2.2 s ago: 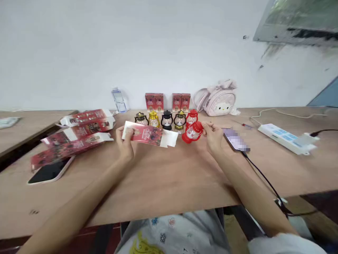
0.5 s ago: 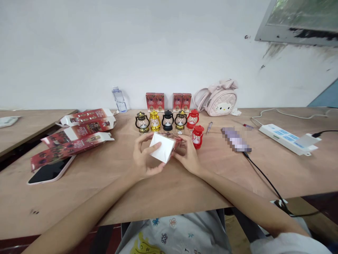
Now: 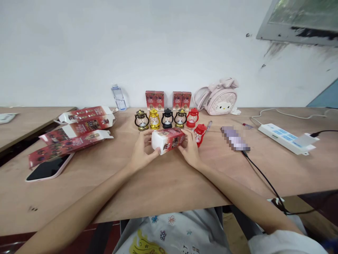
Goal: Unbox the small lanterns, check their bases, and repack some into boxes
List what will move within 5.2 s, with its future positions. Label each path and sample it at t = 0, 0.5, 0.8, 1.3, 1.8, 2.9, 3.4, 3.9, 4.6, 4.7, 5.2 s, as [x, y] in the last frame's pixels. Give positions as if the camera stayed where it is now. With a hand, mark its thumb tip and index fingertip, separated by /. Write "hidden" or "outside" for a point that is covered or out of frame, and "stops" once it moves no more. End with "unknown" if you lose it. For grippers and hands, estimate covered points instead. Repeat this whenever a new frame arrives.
red printed lantern box: [168, 140] [167, 141] [167, 141] [167, 141] [158, 143] [127, 123] [90, 95] [116, 107] [124, 109] stops
small red lantern: [199, 135] [199, 135] [199, 135] [199, 135] [199, 135] [199, 135] [199, 135] [199, 135] [194, 134] [192, 134] [168, 143]
left hand: [160, 149]/[154, 133] [155, 152]/[157, 136] [154, 149]/[156, 135] [153, 147]/[159, 135] [143, 143]/[151, 135] [125, 118]/[122, 119] [91, 88]/[80, 88] [100, 87]/[94, 89] [161, 151]/[162, 144] [163, 150]/[162, 143] [170, 155]/[169, 146]
right hand: [180, 144]/[181, 130] [181, 144]/[178, 130] [183, 144]/[180, 129] [183, 146]/[177, 127] [179, 146]/[171, 132] [169, 151]/[164, 149] [168, 153]/[165, 151] [178, 153]/[173, 147] [187, 137]/[202, 124] [186, 136]/[201, 124] [174, 145]/[177, 133]

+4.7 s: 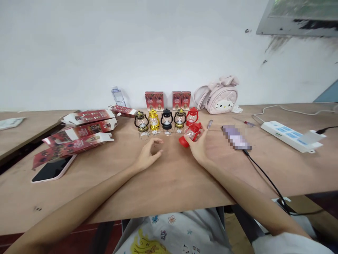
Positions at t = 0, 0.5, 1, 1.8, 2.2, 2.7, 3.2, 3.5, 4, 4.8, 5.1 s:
small red lantern: [191, 134] [167, 144] [164, 143] [163, 146] [165, 146] [161, 144] [161, 144] [158, 147] [156, 150] [157, 152] [158, 153]
small white battery cover: hidden hidden hidden hidden hidden hidden hidden [151, 146] [158, 153] [162, 153] [163, 154]
left hand: [163, 151]/[162, 143] [169, 155]/[168, 146] [166, 151]/[160, 148] [158, 143]/[154, 147] [161, 144]/[157, 148] [156, 141]/[153, 145] [157, 142]/[152, 143] [162, 150]/[153, 143] [163, 154]/[161, 143] [162, 154]/[166, 146] [163, 154]/[163, 144]
right hand: [185, 136]/[200, 123] [173, 145]/[176, 133] [173, 149]/[173, 150] [180, 139]/[182, 142] [179, 140]/[183, 143] [206, 122]/[205, 126] [208, 126]/[207, 129] [207, 130]/[204, 131] [195, 131]/[194, 127] [163, 155]/[164, 158] [164, 154]/[165, 157]

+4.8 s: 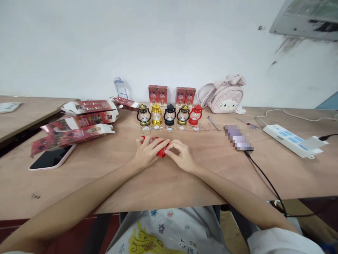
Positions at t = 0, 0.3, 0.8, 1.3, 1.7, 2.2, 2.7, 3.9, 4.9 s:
right hand: [165, 150]/[166, 153] [166, 150]/[168, 152] [166, 149]/[168, 151] [166, 150]/[169, 151] [166, 150]/[169, 152] [165, 149]/[168, 151] [210, 124]/[209, 125] [168, 147]/[167, 146] [168, 147]/[168, 148]

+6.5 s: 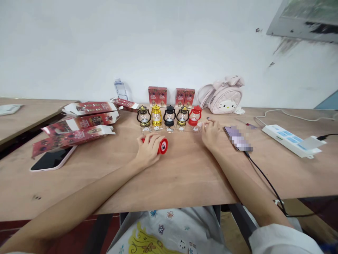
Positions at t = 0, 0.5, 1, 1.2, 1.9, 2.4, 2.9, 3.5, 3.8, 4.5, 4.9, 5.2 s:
small red lantern: [161, 145] [161, 146] [161, 147] [161, 147] [161, 149] [162, 148] [161, 146] [161, 145] [158, 141] [153, 138] [155, 137] [156, 138]
small white battery cover: [189, 136] [204, 126] stops
left hand: [158, 148]/[164, 137] [160, 148]/[165, 137] [164, 148]/[165, 137] [165, 148]/[166, 139] [165, 149]/[168, 141] [166, 150]/[167, 140] [164, 148]/[166, 138] [161, 146]/[165, 136] [161, 143]/[166, 135] [160, 143]/[170, 142] [161, 144]/[172, 144] [162, 146]/[173, 146]
right hand: [203, 123]/[204, 125] [206, 124]/[211, 120] [165, 151]/[164, 150] [166, 151]/[165, 150] [165, 152]/[166, 152] [166, 151]/[166, 151] [166, 150]/[165, 152] [174, 141]/[174, 143] [169, 146]/[169, 147] [175, 155]/[175, 158] [208, 131]/[210, 128] [205, 127]/[207, 125]

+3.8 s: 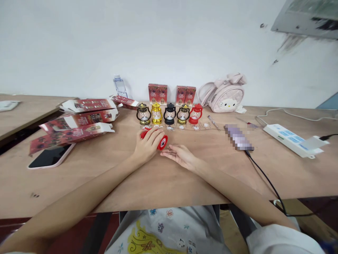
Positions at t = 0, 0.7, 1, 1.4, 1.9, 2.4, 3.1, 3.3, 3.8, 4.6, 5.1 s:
small red lantern: [157, 140] [152, 136] [155, 136] [156, 137] [163, 145] [175, 157] [208, 110] [206, 113] stops
red printed lantern box: [191, 95] [191, 95] [191, 95] [191, 95] [191, 95] [191, 95] [191, 95] [191, 95] [191, 95] [182, 69] [170, 138]
left hand: [161, 141]/[166, 133] [160, 141]/[170, 140] [161, 143]/[172, 143] [161, 144]/[172, 145] [166, 155]/[176, 158] [173, 173]/[182, 177] [169, 158]/[175, 151] [169, 158]/[175, 151] [169, 158]/[175, 151] [168, 148]/[170, 143] [161, 136]/[157, 132]
right hand: [169, 145]/[168, 146] [175, 154]/[175, 156] [208, 130]/[210, 127] [205, 125]/[207, 123] [198, 117]/[200, 117] [172, 151]/[178, 150] [209, 107]/[214, 108] [204, 108]/[210, 109] [190, 88]/[193, 82] [183, 74]/[192, 65] [185, 132]/[181, 131]

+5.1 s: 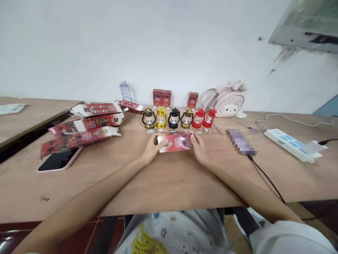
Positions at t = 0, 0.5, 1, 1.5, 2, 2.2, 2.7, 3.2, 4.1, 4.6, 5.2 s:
red printed lantern box: [175, 142] [171, 142] [170, 144] [166, 139] [167, 141] [170, 140] [170, 138] [167, 135] [173, 143] [173, 133] [165, 125]
small white lantern: hidden hidden hidden hidden hidden hidden hidden hidden hidden [197, 130] [199, 138]
left hand: [167, 140]/[162, 137] [165, 138]/[161, 133] [164, 139]/[159, 134] [155, 132]/[157, 134] [157, 134]/[159, 136] [160, 135]/[162, 136] [159, 133]/[161, 135] [155, 131]/[159, 133] [165, 142]/[161, 135] [167, 143]/[156, 126] [162, 144]/[160, 131]
right hand: [190, 136]/[185, 135] [186, 143]/[185, 133] [187, 147]/[186, 140] [193, 135]/[195, 133] [195, 134]/[195, 135] [196, 138]/[192, 136] [191, 146]/[186, 141] [192, 144]/[187, 147] [187, 145]/[185, 144] [200, 133]/[201, 132] [206, 128]/[204, 130]

